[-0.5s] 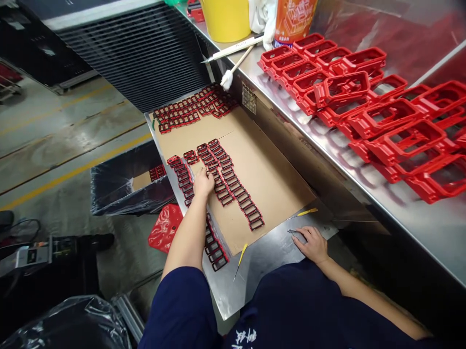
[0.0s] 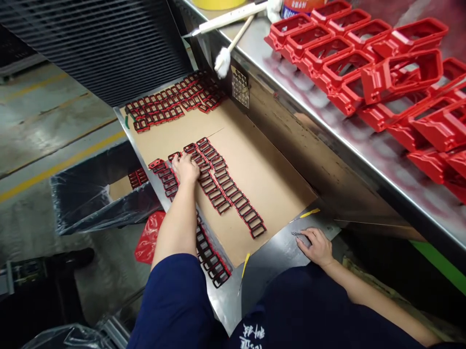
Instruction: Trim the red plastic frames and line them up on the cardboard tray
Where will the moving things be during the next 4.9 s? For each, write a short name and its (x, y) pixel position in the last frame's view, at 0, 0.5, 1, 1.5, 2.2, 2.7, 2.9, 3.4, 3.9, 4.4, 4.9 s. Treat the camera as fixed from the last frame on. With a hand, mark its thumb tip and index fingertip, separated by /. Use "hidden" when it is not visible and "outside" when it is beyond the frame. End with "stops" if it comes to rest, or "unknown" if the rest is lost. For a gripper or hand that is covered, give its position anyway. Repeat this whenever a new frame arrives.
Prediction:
metal clipper with yellow tag: (299, 235) (300, 232) (299, 233) (301, 233) (309, 239) (320, 320) outside (321, 338) outside outside outside
small red and black frame: hidden hidden hidden (205, 187) (231, 239) (294, 305) (297, 319) (310, 347) outside outside outside
left hand: (194, 161)/(192, 155) (194, 149)/(190, 146) (191, 150)/(187, 147) (209, 192)/(210, 192) (236, 241)/(235, 236) (303, 310)/(277, 268) (297, 328)/(287, 285) (313, 347)/(289, 289) outside/(289, 327) outside/(295, 338) outside/(291, 335)
right hand: (299, 236)/(301, 233) (299, 236)/(301, 233) (300, 236)/(301, 233) (300, 235)/(302, 233) (304, 238)/(303, 238) (310, 308)/(302, 300) outside/(312, 345) (314, 321)/(306, 315) outside outside outside

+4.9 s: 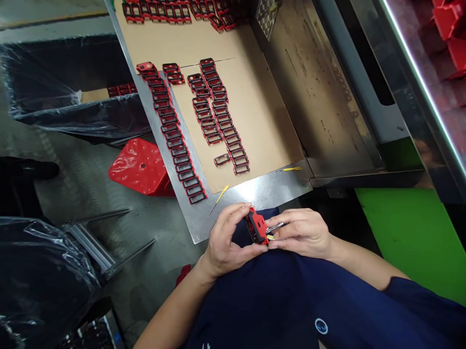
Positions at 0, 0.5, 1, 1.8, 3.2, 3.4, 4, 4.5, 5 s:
metal clipper with yellow tag: (275, 229) (270, 232) (268, 236) (292, 227) (273, 190) (272, 189) (268, 194) (261, 204) (272, 225)
small red and black frame: (256, 227) (255, 227) (253, 229) (227, 229) (177, 84) (176, 79) (178, 83) stops
small red and black frame: (221, 159) (221, 159) (221, 159) (221, 159) (221, 159) (221, 159) (222, 159) (241, 199) (253, 226)
left hand: (268, 247)/(252, 206) (266, 251)/(254, 206) (264, 252)/(251, 209) (240, 247)/(218, 214) (179, 91)/(176, 89) (177, 85)/(173, 82) (227, 167)/(227, 159) (243, 198)/(241, 182) (263, 243)/(256, 206)
right hand: (270, 247)/(275, 242) (269, 248)/(271, 243) (268, 249)/(268, 246) (285, 236)/(282, 232) (270, 187)/(271, 191) (270, 187)/(271, 190) (266, 198)/(267, 199) (269, 209)/(267, 198) (278, 234)/(274, 230)

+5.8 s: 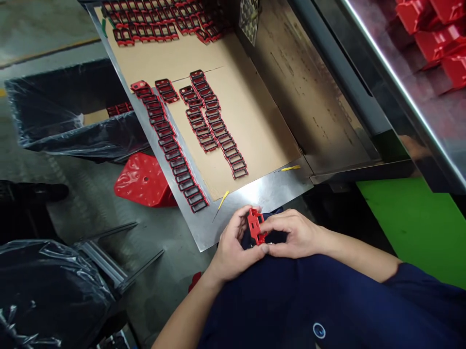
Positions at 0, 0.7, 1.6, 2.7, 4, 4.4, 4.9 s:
metal clipper with yellow tag: (274, 230) (276, 232) (276, 233) (272, 202) (271, 184) stops
small red and black frame: (256, 226) (258, 232) (258, 231) (230, 225) (169, 101) stops
bunch of red and black frames: (191, 97) (191, 97) (191, 97) (191, 97) (191, 97) (185, 91) (181, 81)
left hand: (267, 244)/(252, 206) (271, 252)/(252, 211) (271, 253)/(255, 208) (240, 244)/(222, 209) (174, 95)/(169, 95) (189, 97)/(186, 93) (185, 94)/(180, 86)
right hand: (265, 248)/(255, 236) (277, 246)/(278, 243) (275, 248)/(275, 242) (276, 207)/(279, 205) (271, 186)/(271, 186) stops

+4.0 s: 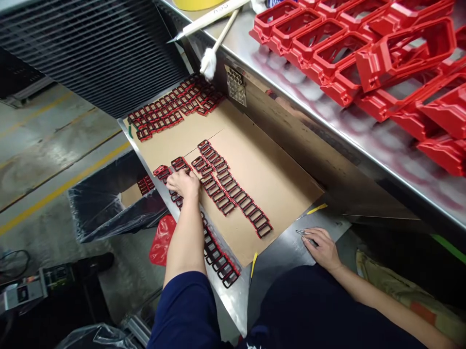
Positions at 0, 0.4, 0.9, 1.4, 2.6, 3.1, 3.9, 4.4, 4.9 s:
metal clipper with yellow tag: (303, 234) (302, 232) (302, 232) (304, 232) (304, 234) (296, 293) outside outside outside
bunch of red and black frames: (202, 167) (198, 163) (195, 161) (238, 221) (241, 225) stops
small red and black frame: (207, 180) (207, 180) (207, 180) (207, 180) (201, 179) (281, 270) (299, 334) outside outside
left hand: (191, 171)/(186, 171) (203, 167)/(199, 163) (199, 168)/(194, 162) (239, 227)/(236, 217) (209, 173)/(204, 172) (280, 278)/(275, 252) outside/(294, 309) outside/(315, 343) outside/(306, 337)
right hand: (304, 237)/(303, 237) (304, 237)/(303, 237) (305, 236)/(303, 237) (305, 237)/(303, 237) (305, 239)/(303, 238) (309, 303)/(306, 291) outside outside outside

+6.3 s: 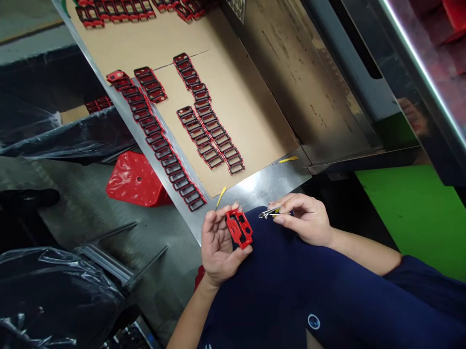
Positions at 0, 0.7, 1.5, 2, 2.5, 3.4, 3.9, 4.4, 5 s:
metal clipper with yellow tag: (269, 212) (281, 209) (272, 213) (274, 203) (264, 202) (276, 227) (275, 227) (269, 230) (274, 174)
small red and black frame: (239, 229) (167, 115) (166, 105) stops
small red and black frame: (186, 113) (186, 113) (183, 112) (189, 122) (258, 213) (260, 223) (259, 222) (256, 222) (183, 147)
left hand: (248, 246)/(214, 213) (178, 114)/(162, 113) (178, 117)/(181, 112) (196, 130)/(194, 142) (266, 226)/(254, 194) (269, 244)/(253, 204) (270, 245)/(255, 202) (267, 243)/(251, 202) (195, 143)/(179, 144)
right hand: (275, 220)/(281, 216) (282, 209)/(285, 214) (274, 210)/(277, 215) (276, 202)/(278, 206) (267, 197)/(267, 200) (273, 240)/(275, 238) (273, 240)/(273, 239) (273, 238)/(269, 240) (273, 176)/(273, 173)

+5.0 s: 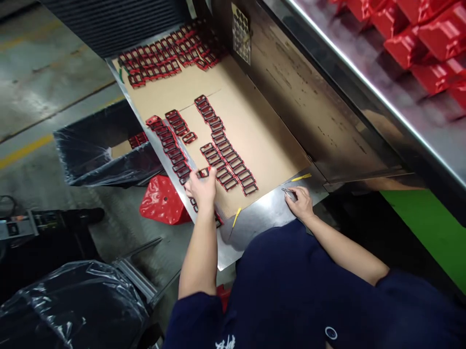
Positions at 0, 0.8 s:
small red and black frame: (203, 174) (190, 140)
left hand: (213, 170)/(200, 171) (195, 135)/(180, 136)

